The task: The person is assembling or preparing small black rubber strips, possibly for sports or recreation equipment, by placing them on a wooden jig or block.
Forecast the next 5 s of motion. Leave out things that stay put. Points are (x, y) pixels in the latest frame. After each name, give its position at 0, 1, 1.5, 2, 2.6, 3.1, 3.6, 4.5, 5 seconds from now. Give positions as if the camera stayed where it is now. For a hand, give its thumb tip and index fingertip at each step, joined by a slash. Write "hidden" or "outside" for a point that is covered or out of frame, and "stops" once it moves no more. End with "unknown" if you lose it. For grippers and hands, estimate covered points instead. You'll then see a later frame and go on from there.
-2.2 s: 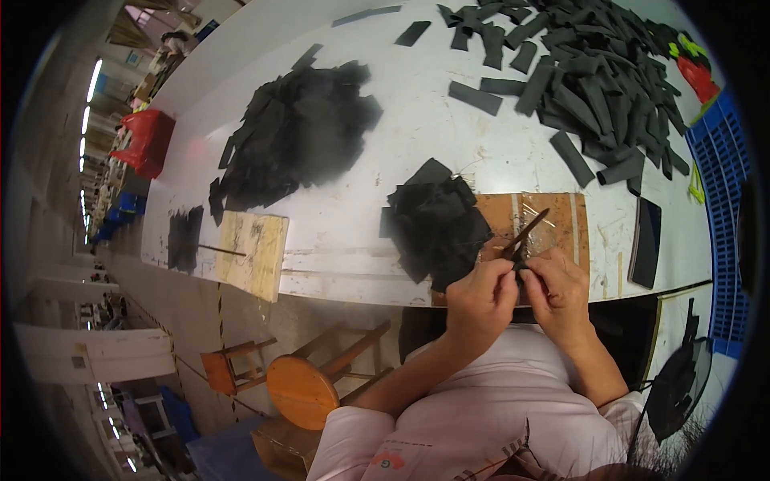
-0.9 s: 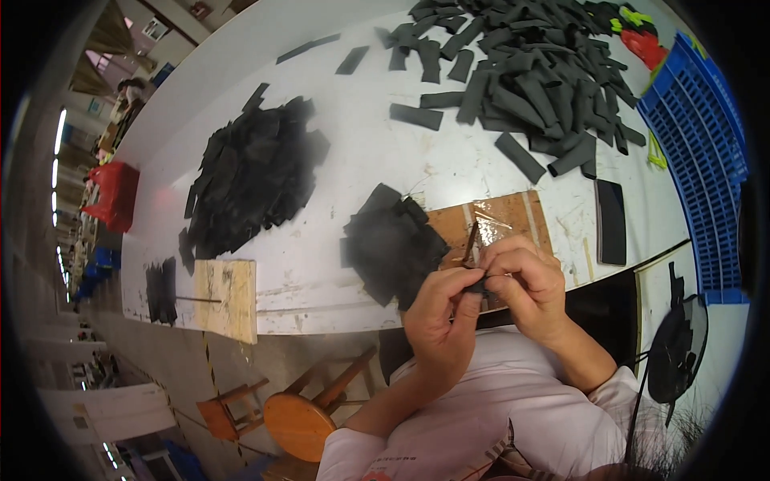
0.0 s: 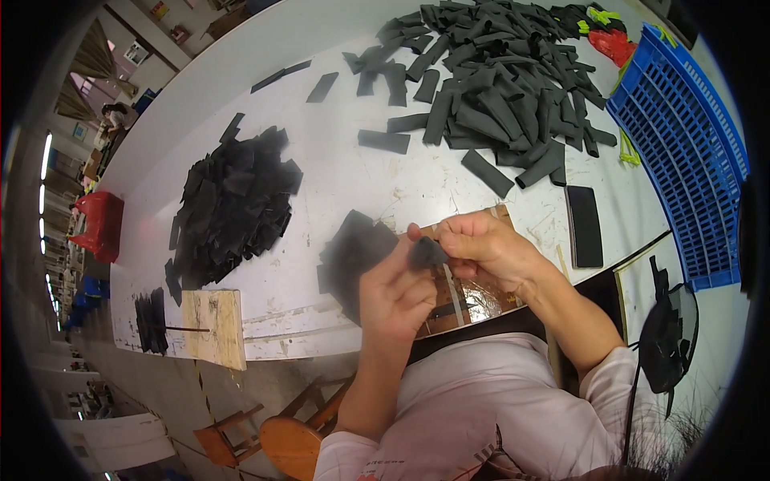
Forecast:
dark grey fabric sleeve: (426, 253) (431, 262) (415, 263) (431, 256) (476, 114) hidden hidden hidden hidden
dark grey fabric sleeve: hidden hidden hidden hidden hidden hidden (397, 296) (397, 283) (430, 320)
left hand: (389, 243)/(407, 228) (423, 264)/(410, 235) (404, 268)/(407, 253) (444, 257)/(439, 243) (390, 272)/(384, 254) (401, 281)/(396, 274) (383, 281)/(383, 277) (407, 291)/(404, 292) (414, 320)/(413, 324)
right hand: (438, 237)/(449, 255) (431, 251)/(436, 263) (435, 281)/(441, 261) (446, 269)/(443, 263) (447, 194)/(450, 212) (453, 289)/(459, 303) (444, 311)/(455, 314) (454, 312)/(464, 313) (446, 323)/(453, 297)

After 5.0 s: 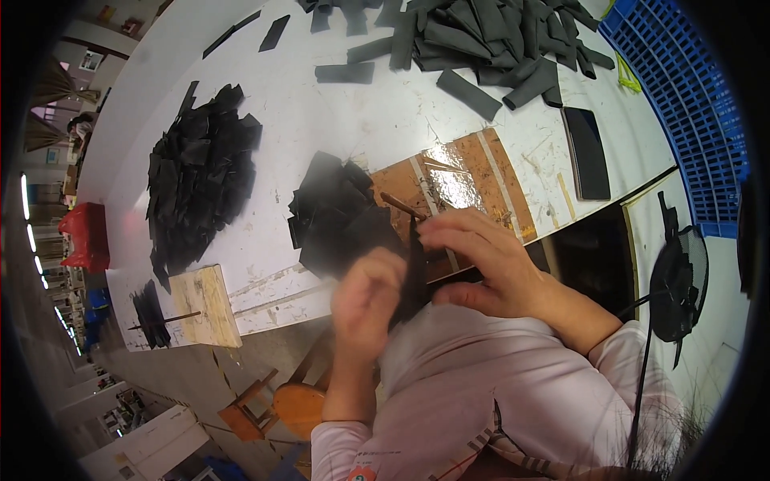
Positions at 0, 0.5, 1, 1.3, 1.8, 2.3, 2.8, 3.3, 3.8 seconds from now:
dark grey fabric sleeve: (411, 277) (460, 294) (429, 241) (418, 238) (423, 228) (421, 228) (434, 264) (375, 240) (367, 187)
left hand: (392, 280)/(392, 284) (398, 266)/(407, 257) (417, 272)/(415, 267) (413, 250)/(409, 246) (417, 242)/(398, 227) (409, 230)/(401, 218) (429, 288)/(428, 246) (327, 218)/(340, 188) (344, 189)/(342, 174)
right hand: (433, 278)/(437, 246) (463, 281)/(462, 272) (443, 244)/(447, 223) (436, 252)/(433, 239) (443, 231)/(439, 224) (434, 221)/(430, 228) (439, 237)/(442, 247) (387, 180)/(402, 200) (381, 172)/(404, 198)

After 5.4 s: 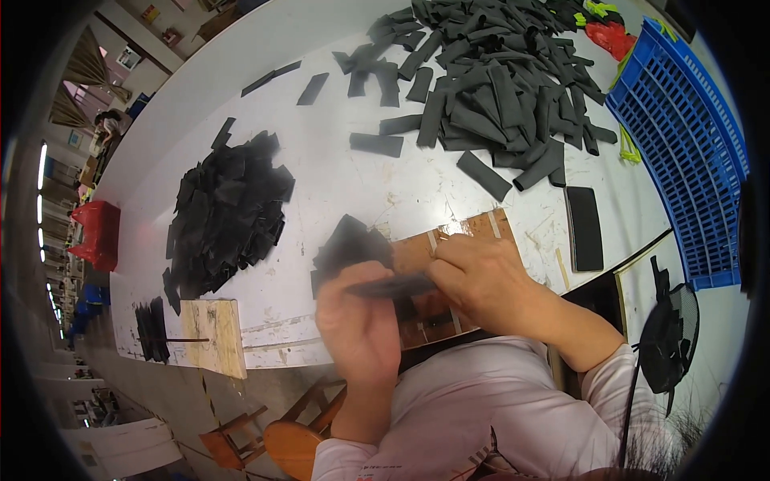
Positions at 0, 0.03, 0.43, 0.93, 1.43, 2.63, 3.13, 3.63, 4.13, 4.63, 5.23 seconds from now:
dark grey fabric sleeve: (392, 287) (398, 285) (446, 272) (407, 280) (497, 75) (460, 149) stops
dark grey fabric sleeve: hidden hidden hidden hidden hidden hidden (372, 310) (384, 314) (376, 315) (380, 332) (426, 344)
left hand: (360, 303)/(362, 278) (367, 305)/(368, 278) (452, 283)/(447, 270) (373, 293)/(383, 275) (345, 270)/(334, 254) (324, 295)/(323, 299) (352, 303)/(352, 299) (367, 316)/(370, 305) (371, 323)/(362, 316) (375, 333)/(361, 313) (414, 368)/(414, 333)
right hand: (439, 287)/(438, 272) (438, 286)/(438, 272) (448, 283)/(447, 281) (441, 285)/(448, 276) (472, 153)/(454, 177) (407, 339)/(412, 327) (384, 303)/(388, 296) (407, 318)/(402, 310) (377, 334)/(377, 310) (395, 327)/(395, 325) (435, 336)/(435, 338)

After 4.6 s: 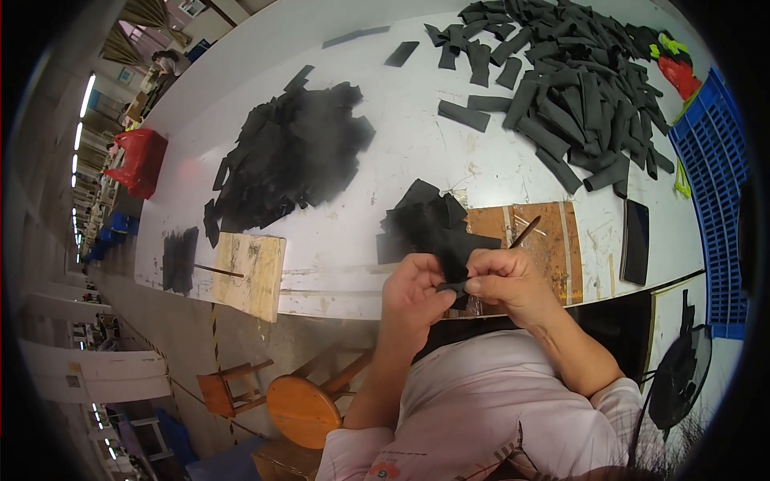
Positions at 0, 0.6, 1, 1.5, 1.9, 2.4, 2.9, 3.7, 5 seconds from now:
dark grey fabric sleeve: (454, 289) (505, 305) (523, 278) (506, 237) (502, 222) (512, 221) (498, 243) (498, 243) (516, 233)
left hand: (450, 288)/(440, 265) (487, 330)/(496, 291) (510, 263)/(498, 255) (474, 217)/(495, 193) (476, 214)/(497, 193) (490, 212)/(499, 194) (478, 232)/(497, 209) (495, 240)/(495, 229) (536, 246)/(534, 230)
right hand: (469, 286)/(469, 285) (518, 297)/(515, 300) (545, 267)/(545, 271) (524, 207)/(527, 230) (519, 200)/(521, 223) (521, 208)/(523, 226) (508, 229)/(517, 247) (509, 253)/(524, 238) (516, 253)/(518, 241)

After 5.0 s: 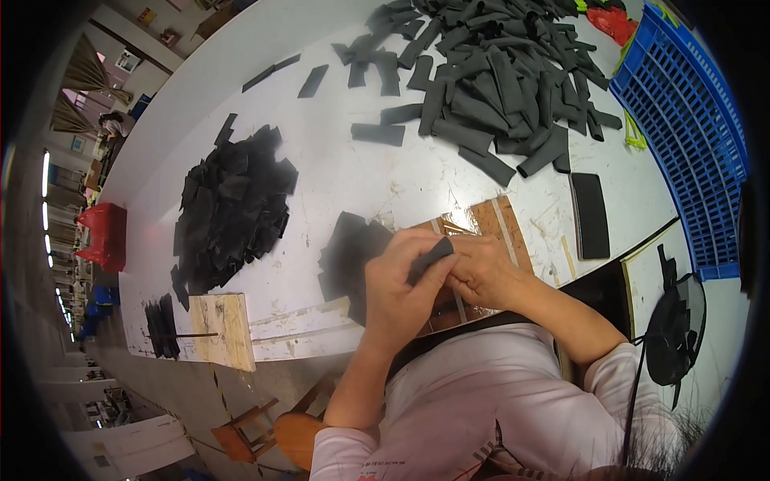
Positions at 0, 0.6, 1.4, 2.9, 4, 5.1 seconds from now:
dark grey fabric sleeve: (432, 257) (429, 269) (403, 258) (423, 269) hidden hidden
dark grey fabric sleeve: hidden hidden hidden hidden (413, 304) (452, 304)
left hand: (452, 269)/(445, 254) (428, 270)/(424, 258) (396, 293)/(349, 258) (414, 260)/(409, 249) (394, 308)/(383, 296) (434, 315)/(435, 307)
right hand: (440, 274)/(439, 262) (440, 273)/(447, 265) (443, 288)/(455, 285) (444, 261)/(437, 251) (416, 332)/(417, 297) (469, 315)/(464, 302)

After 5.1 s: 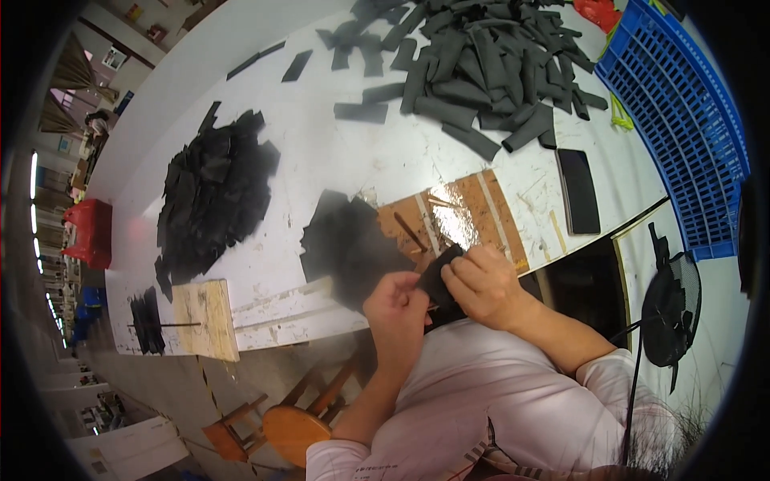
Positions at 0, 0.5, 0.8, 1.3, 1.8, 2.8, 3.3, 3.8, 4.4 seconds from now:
dark grey fabric sleeve: (440, 277) (435, 270) (432, 278) (421, 280) (423, 281) (425, 282) (397, 229) (397, 234) (388, 224)
left hand: (422, 289)/(423, 280) (428, 294)/(429, 282) (421, 298)/(420, 285) (419, 290)/(406, 275) (416, 285)/(412, 268) (407, 276)/(402, 268) (367, 223)/(379, 202) (373, 234)/(382, 214) (375, 244)/(371, 233)
right hand: (459, 288)/(453, 274) (440, 305)/(445, 279) (437, 306)/(440, 286) (442, 281)/(437, 269) (435, 284)/(433, 294) (425, 263)/(439, 256) (403, 209)/(415, 229) (401, 214)/(411, 234) (410, 250)/(418, 227)

